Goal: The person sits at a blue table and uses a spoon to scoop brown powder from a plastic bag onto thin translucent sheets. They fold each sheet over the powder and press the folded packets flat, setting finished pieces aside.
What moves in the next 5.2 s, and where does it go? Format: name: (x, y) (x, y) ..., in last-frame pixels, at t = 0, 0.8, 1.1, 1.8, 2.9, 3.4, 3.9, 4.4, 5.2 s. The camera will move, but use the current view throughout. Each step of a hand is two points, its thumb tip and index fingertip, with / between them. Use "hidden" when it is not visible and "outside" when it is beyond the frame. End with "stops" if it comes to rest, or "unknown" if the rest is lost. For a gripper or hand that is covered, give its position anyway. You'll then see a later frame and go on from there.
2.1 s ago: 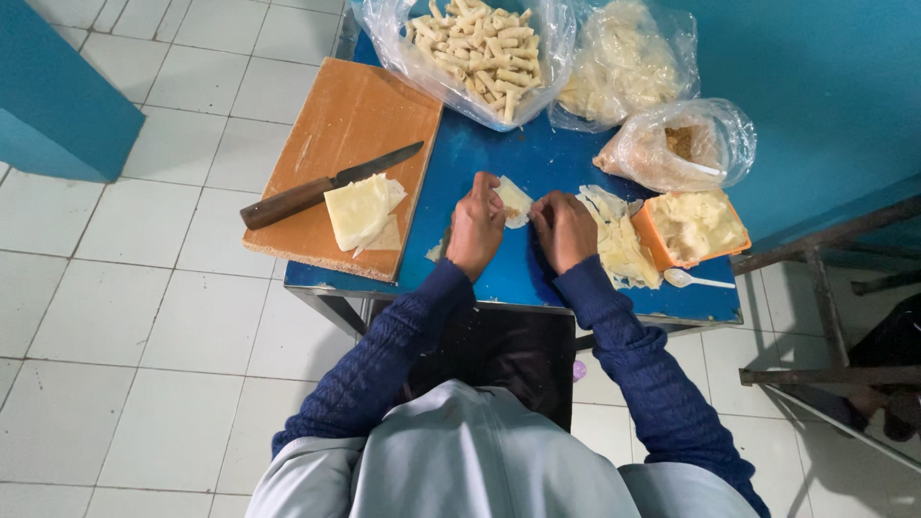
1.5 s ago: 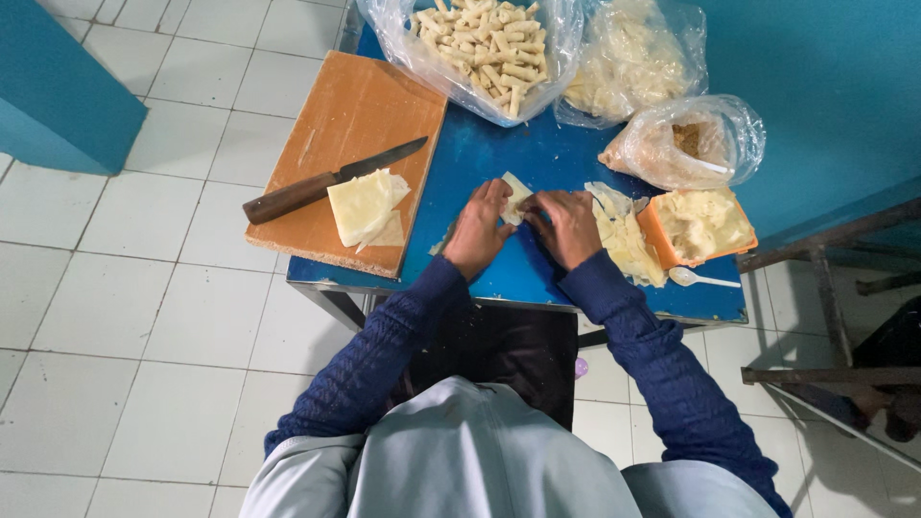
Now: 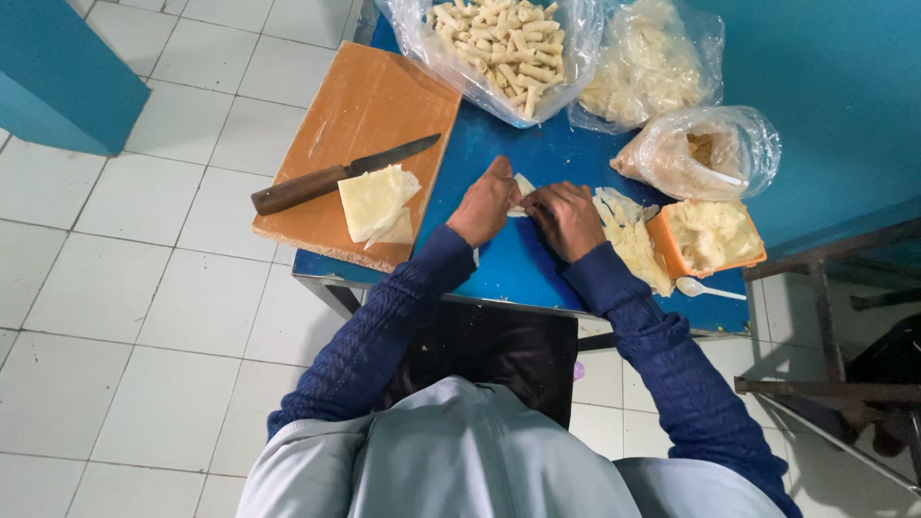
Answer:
thin translucent wrapper sheet: (521, 201) (517, 194) (512, 183) (565, 83) hidden hidden hidden hidden hidden
thin translucent wrapper sheet: hidden hidden (513, 198) (513, 198) (513, 198) (513, 198) (559, 254) (538, 248) (534, 249)
small translucent wrapper piece: hidden hidden hidden hidden (471, 236) (494, 236) hidden hidden hidden
white plastic spoon: (722, 177) (722, 177) (722, 177) (722, 177) (718, 172) (720, 167) (721, 161) (639, 215) (563, 254)
left hand: (511, 200)/(512, 201) (502, 195)/(503, 188) (497, 201)/(489, 188) (499, 190)/(496, 183) (455, 235)/(456, 226) (486, 241)/(498, 213) (560, 251)/(556, 244) (524, 254)/(518, 223) (509, 249)/(507, 236)
right hand: (527, 208)/(528, 204) (542, 220)/(525, 201) (538, 197)/(515, 168) (587, 93)/(598, 56) (742, 178)/(736, 177) (711, 169)/(709, 167) (755, 182)/(745, 175) (673, 235)/(663, 223) (606, 282)/(594, 261)

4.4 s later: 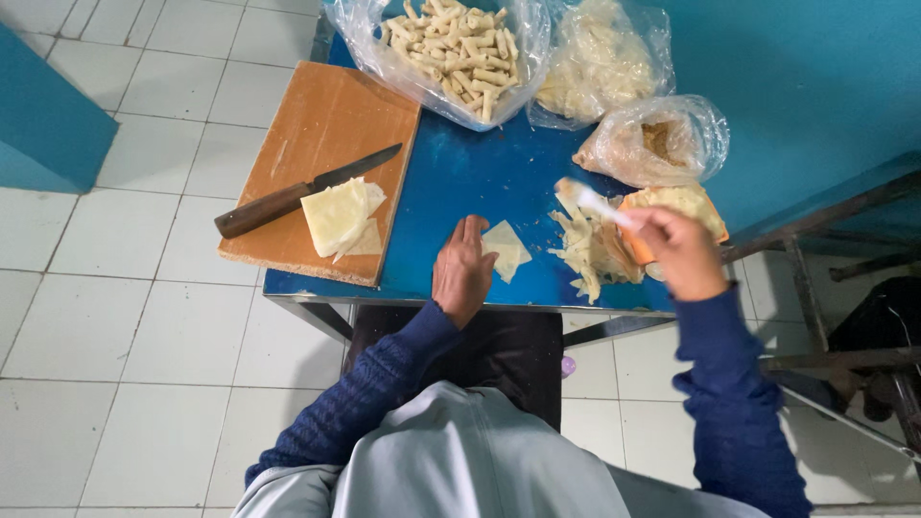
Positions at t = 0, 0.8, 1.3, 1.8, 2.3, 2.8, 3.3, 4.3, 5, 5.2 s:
thin translucent wrapper sheet: (505, 249) (501, 250) (501, 250) (501, 249) (500, 249) (500, 244) (500, 243) (495, 238) (496, 233) (495, 228)
white plastic spoon: (602, 207) (530, 253) (675, 141) (663, 139) stops
left hand: (493, 256)/(483, 226) (477, 253)/(473, 239) (475, 251)/(474, 232) (481, 249)/(477, 229) (493, 251)/(487, 229) (492, 261)/(493, 247) (489, 247)/(492, 246) (493, 248)/(487, 241) (489, 237)/(488, 225) (486, 229)/(490, 218)
right hand: (638, 224)/(627, 213) (576, 277)/(561, 257) (705, 165)/(698, 159) (531, 255)/(539, 255) (524, 256)/(515, 245) (515, 246)/(520, 244) (509, 260)/(507, 248) (501, 244)/(504, 236) (511, 242)/(510, 231) (516, 237)/(507, 221)

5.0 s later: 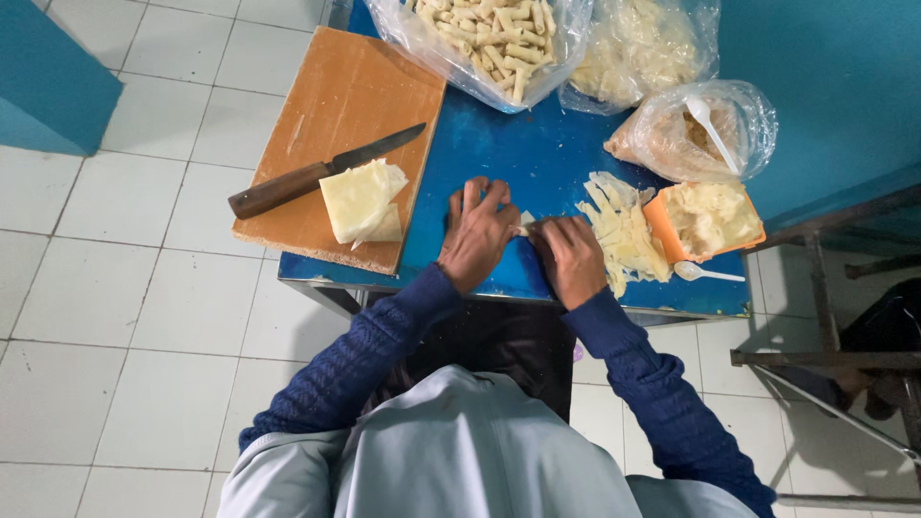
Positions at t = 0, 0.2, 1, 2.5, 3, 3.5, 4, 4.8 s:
thin translucent wrapper sheet: (524, 227) (523, 222) (535, 171) hidden hidden hidden hidden hidden
stack of pale wrapper sheets: (360, 200) (360, 200) (362, 184) (329, 148) (367, 170) (449, 223) (457, 230) (464, 238)
left hand: (516, 231)/(516, 219) (513, 222)/(519, 211) (405, 209)/(410, 191) (297, 172)/(256, 124) (340, 193)/(323, 146) (418, 213)/(455, 191) (442, 227)/(470, 201) (453, 236)/(471, 207)
right hand: (538, 237)/(538, 226) (544, 232)/(536, 215) (546, 181)/(541, 166) (382, 164)/(369, 141) (394, 192)/(391, 149) (477, 202)/(473, 202) (462, 235)/(474, 214) (546, 199)/(540, 199)

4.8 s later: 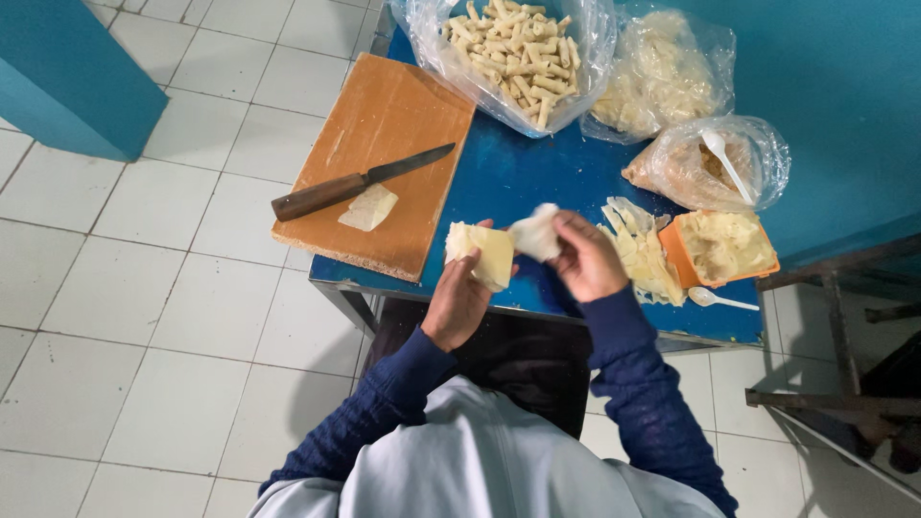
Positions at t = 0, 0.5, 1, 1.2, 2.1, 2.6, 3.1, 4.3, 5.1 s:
thin translucent wrapper sheet: (535, 233) (533, 211) (535, 207) (535, 207) (535, 207) (535, 207) (535, 207) hidden hidden
thin translucent wrapper sheet: hidden hidden (501, 248) (511, 245) (531, 215) (535, 216) (535, 216) hidden hidden
thin translucent wrapper sheet: hidden hidden hidden hidden hidden (500, 245) (504, 254) (536, 218) (535, 215)
left hand: (473, 248)/(491, 223) (448, 245)/(475, 222) (474, 247)/(488, 222) (482, 247)/(491, 224) (445, 234)/(471, 215) (492, 248)/(486, 219) (484, 247)/(494, 224) (472, 246)/(476, 225) (487, 251)/(489, 224)
right hand: (563, 219)/(557, 219) (538, 227)/(533, 213) (513, 252)/(511, 250) (533, 247)/(527, 245) (528, 234)/(528, 218) (512, 248)/(509, 244) (517, 251)/(511, 255) (538, 234)/(536, 230) (511, 250)/(512, 249)

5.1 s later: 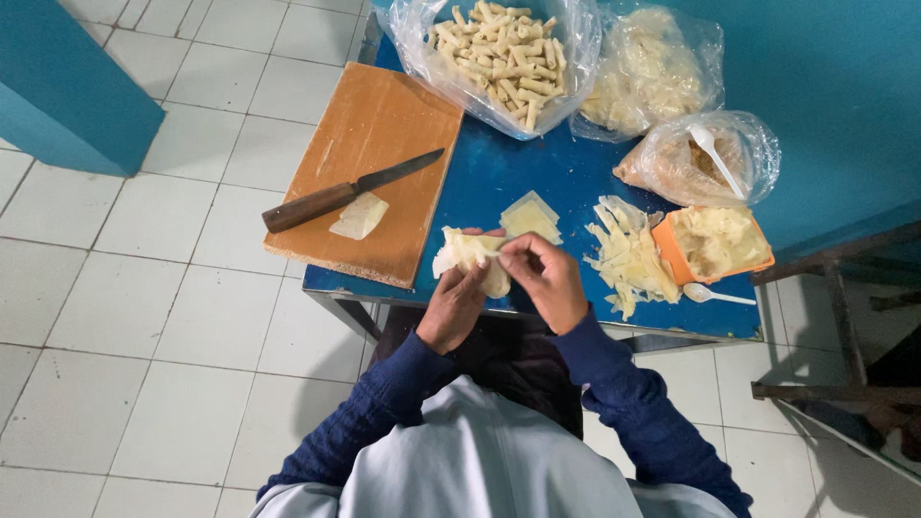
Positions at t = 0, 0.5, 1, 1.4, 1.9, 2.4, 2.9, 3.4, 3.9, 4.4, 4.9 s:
thin translucent wrapper sheet: (489, 248) (545, 240) (524, 229) (528, 226) hidden hidden hidden hidden hidden hidden hidden
thin translucent wrapper sheet: hidden hidden hidden hidden (518, 250) (542, 246) (524, 242) hidden hidden hidden hidden
thin translucent wrapper sheet: hidden hidden hidden hidden hidden hidden hidden hidden hidden (521, 266) (569, 247)
left hand: (479, 260)/(481, 233) (457, 254)/(475, 238) (432, 245)/(463, 233) (441, 233)/(476, 222) (487, 251)/(492, 229) (483, 256)/(487, 239) (421, 246)/(452, 227) (458, 244)/(482, 226) (499, 262)/(495, 227) (490, 261)/(494, 236) (461, 260)/(465, 235)
right hand: (504, 257)/(506, 256) (567, 228)/(561, 223) (534, 246)/(530, 238) (529, 247)/(530, 236) (534, 245)/(530, 246) (561, 236)/(556, 229) (536, 260)/(530, 251) (500, 271)/(510, 252) (511, 262)/(515, 266) (548, 255)/(540, 253) (580, 233)/(574, 234)

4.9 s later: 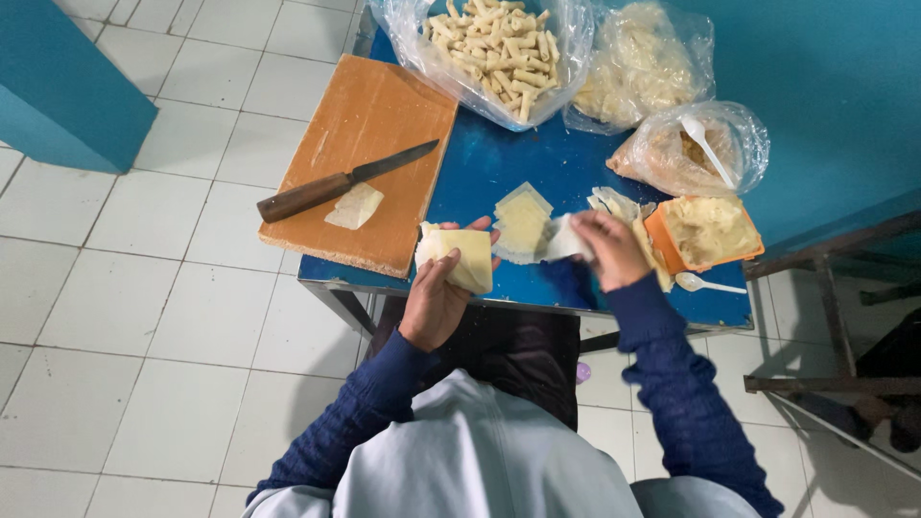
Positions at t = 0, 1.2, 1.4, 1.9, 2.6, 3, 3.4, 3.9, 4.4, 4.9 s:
stack of pale wrapper sheets: (458, 256) (476, 254) (476, 265) (449, 256) (478, 254) (481, 260) (482, 263) stops
left hand: (455, 251)/(459, 226) (485, 249)/(489, 227) (473, 252)/(482, 234) (417, 239)/(447, 225) (439, 240)/(478, 227) (474, 250)/(490, 231) (488, 259)/(495, 233) (483, 259)/(496, 233) (492, 269)/(495, 234) (501, 277)/(502, 242)
right hand: (576, 225)/(570, 226) (503, 261)/(510, 254) (535, 243)/(535, 243) (529, 268)/(526, 258) (493, 279)/(507, 259) (510, 266)/(509, 263) (513, 265)/(506, 268) (508, 273)/(509, 275) (523, 268)/(516, 273) (515, 268)/(511, 273)

